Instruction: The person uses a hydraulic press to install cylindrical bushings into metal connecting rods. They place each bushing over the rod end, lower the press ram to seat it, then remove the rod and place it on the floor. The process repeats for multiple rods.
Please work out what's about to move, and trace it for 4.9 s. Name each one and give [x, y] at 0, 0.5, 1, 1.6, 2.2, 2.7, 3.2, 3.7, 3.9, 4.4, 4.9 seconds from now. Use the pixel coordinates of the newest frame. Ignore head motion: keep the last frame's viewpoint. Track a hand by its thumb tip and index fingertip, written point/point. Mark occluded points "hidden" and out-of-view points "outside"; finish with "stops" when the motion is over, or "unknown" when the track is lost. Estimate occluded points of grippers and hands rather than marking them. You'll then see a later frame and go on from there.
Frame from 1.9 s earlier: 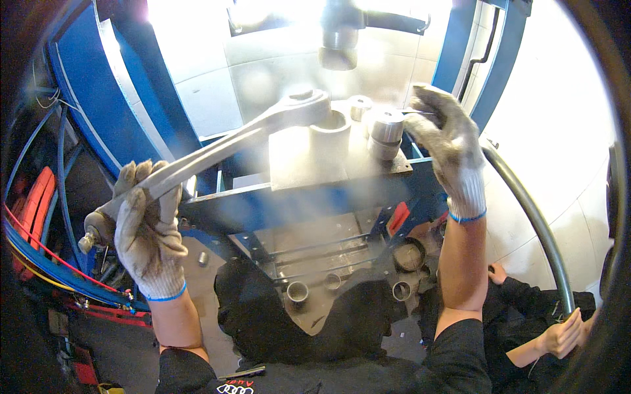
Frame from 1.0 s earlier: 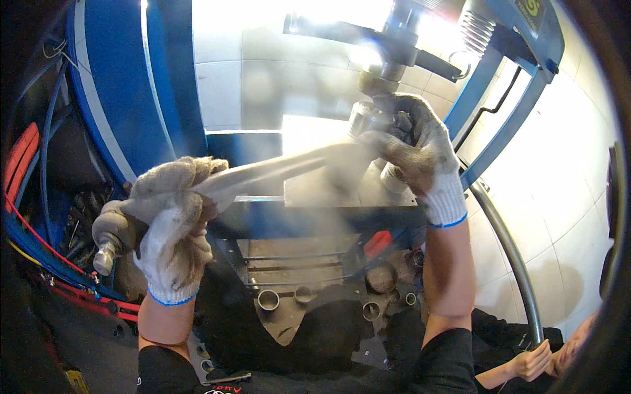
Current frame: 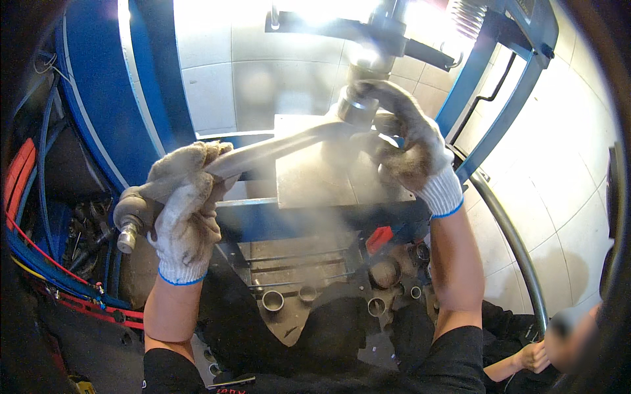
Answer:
aluminium connecting rod with ball joint: [251, 156] [251, 157] [247, 156] [248, 154] [252, 151] [231, 131] stops
shiny steel press adapter: [358, 105] [356, 103] [356, 105] [355, 106] [356, 107] [352, 82] stops
left hand: [199, 179]/[196, 149] [199, 179]/[196, 148] [194, 178]/[192, 145] [194, 175]/[191, 142] [194, 174]/[191, 140] [172, 152]/[172, 119] [176, 149]/[176, 118] stops
right hand: [365, 137]/[368, 84] [359, 115]/[366, 75] [360, 125]/[362, 80] [361, 126]/[356, 87] [349, 151]/[343, 91] [344, 123]/[341, 85] [358, 108]/[353, 65] stops

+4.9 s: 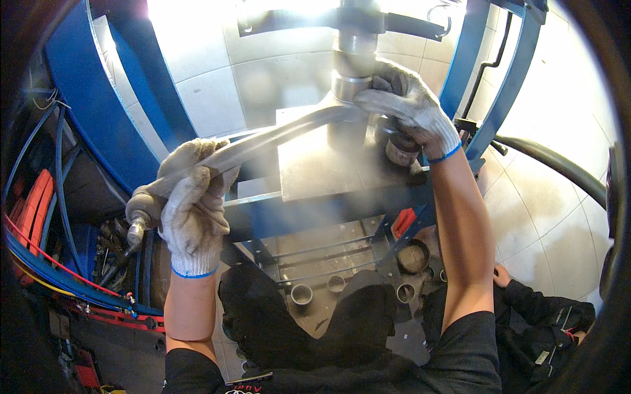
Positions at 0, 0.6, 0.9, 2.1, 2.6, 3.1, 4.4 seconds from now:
aluminium connecting rod with ball joint: [246, 147] [248, 148] [251, 149] [254, 152] [249, 153] [253, 157] [264, 160]
left hand: [197, 172]/[192, 142] [199, 174]/[193, 144] [202, 175]/[196, 143] [177, 184]/[195, 145] [171, 185]/[197, 141] [175, 184]/[200, 140] [178, 194]/[204, 147]
right hand: [362, 103]/[354, 68] [363, 105]/[353, 69] [365, 105]/[354, 72] [432, 168]/[434, 163] [434, 165]/[437, 159] [435, 167]/[438, 160] [432, 173]/[438, 166]

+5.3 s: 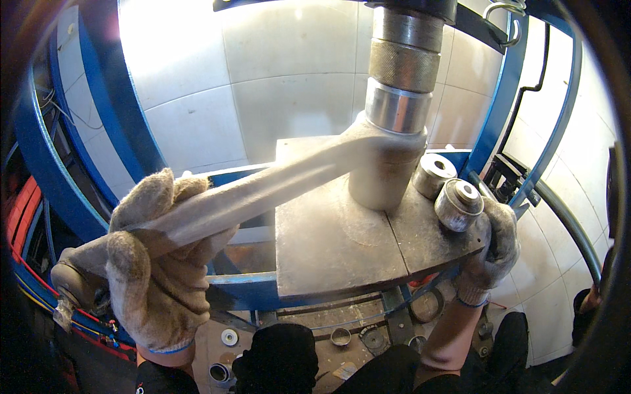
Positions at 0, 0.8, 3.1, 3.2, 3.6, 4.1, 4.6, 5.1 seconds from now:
aluminium connecting rod with ball joint: [246, 197] [258, 191] [248, 213] [252, 214] [242, 214] [223, 224] [295, 269] [268, 247]
shiny steel press adapter: [396, 107] [396, 107] [396, 110] [392, 110] [402, 122] [410, 120] [418, 122] [504, 177]
left hand: [102, 243]/[152, 169] [115, 247]/[155, 173] [162, 236]/[205, 205] [167, 241]/[209, 211] [157, 263]/[220, 215] [171, 282]/[193, 230] [171, 290]/[211, 272] [149, 308]/[157, 273]
right hand: [475, 215]/[482, 205] [471, 216]/[480, 207] [417, 131]/[412, 69] [404, 131]/[397, 59] [406, 135]/[401, 82] [399, 133]/[409, 82] [393, 142]/[441, 72] [468, 207]/[529, 132]

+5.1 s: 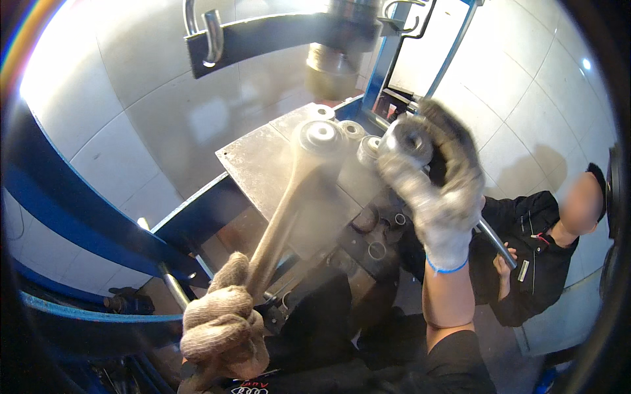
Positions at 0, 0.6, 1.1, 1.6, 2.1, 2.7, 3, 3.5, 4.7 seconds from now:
aluminium connecting rod with ball joint: [274, 241] [361, 296] [409, 276] [420, 252] [413, 262] [428, 268] [426, 269] [410, 296] [450, 326]
shiny steel press adapter: [406, 144] [361, 184] [361, 184] [361, 184] [361, 184] [361, 184] hidden hidden hidden
left hand: [234, 341]/[216, 315] [292, 345]/[286, 341] [350, 256]/[348, 245] [379, 231]/[393, 239] [387, 235]/[394, 244] [409, 244]/[407, 231] [402, 239]/[399, 227] [404, 259]/[404, 266] [344, 270]/[343, 279]
right hand: [388, 168]/[422, 110] [447, 244]/[442, 197] [476, 293]/[494, 243] [483, 287]/[508, 239] [470, 292]/[493, 254] [491, 278]/[501, 263] [498, 283]/[500, 261] [455, 319]/[449, 313] [438, 350]/[441, 356]

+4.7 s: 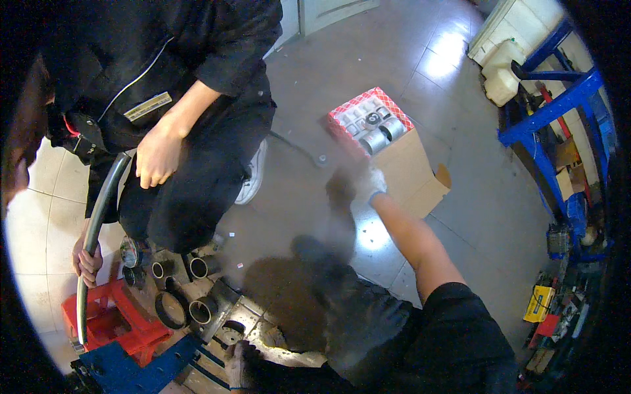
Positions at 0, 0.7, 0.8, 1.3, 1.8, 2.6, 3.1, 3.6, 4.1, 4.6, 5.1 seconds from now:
aluminium connecting rod with ball joint: hidden hidden hidden hidden [176, 225] [175, 228] [193, 242] [192, 378] [199, 388] outside outside
small cylindrical bushing: [373, 119] [373, 119] [373, 119] [348, 184] [300, 240] hidden hidden hidden [325, 223] stops
cylindrical metal bushing: hidden hidden hidden hidden [250, 207] [250, 207] [250, 207] [250, 207] [250, 207] [188, 298] [241, 252]
left hand: [231, 347]/[243, 343] [229, 347]/[233, 347] [229, 349]/[233, 350] [233, 362]/[237, 362] [236, 379]/[238, 377] outside outside [211, 380]/[216, 371] [218, 388]/[222, 380] outside/[222, 391] outside
right hand: [350, 172]/[361, 161] [381, 184]/[385, 181] [382, 186]/[391, 179] [365, 180]/[366, 167] [331, 233]/[326, 215] [209, 240]/[219, 226] [254, 261]/[249, 254] [264, 355]/[251, 344] [259, 210]/[259, 188] [214, 279]/[199, 267] [256, 245]/[257, 223]

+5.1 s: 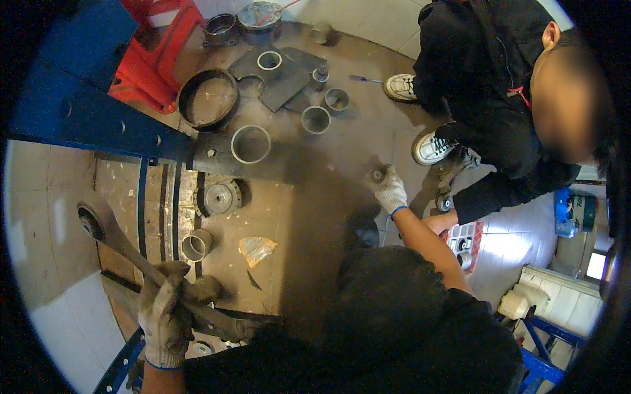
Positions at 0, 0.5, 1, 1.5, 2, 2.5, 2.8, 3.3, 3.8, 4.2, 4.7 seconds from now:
aluminium connecting rod with ball joint: [158, 278] [174, 271] [203, 258] [151, 247] hidden hidden hidden hidden hidden hidden hidden
cylindrical metal bushing: [378, 175] [420, 187] [420, 187] hidden hidden hidden hidden hidden hidden hidden hidden
left hand: [172, 277]/[177, 271] [178, 265]/[182, 261] [203, 245]/[211, 236] [232, 226]/[224, 197] outside/[110, 366] unknown
right hand: [361, 178]/[377, 167] [398, 187]/[408, 188] [390, 232]/[400, 227] [342, 176]/[348, 157] unknown

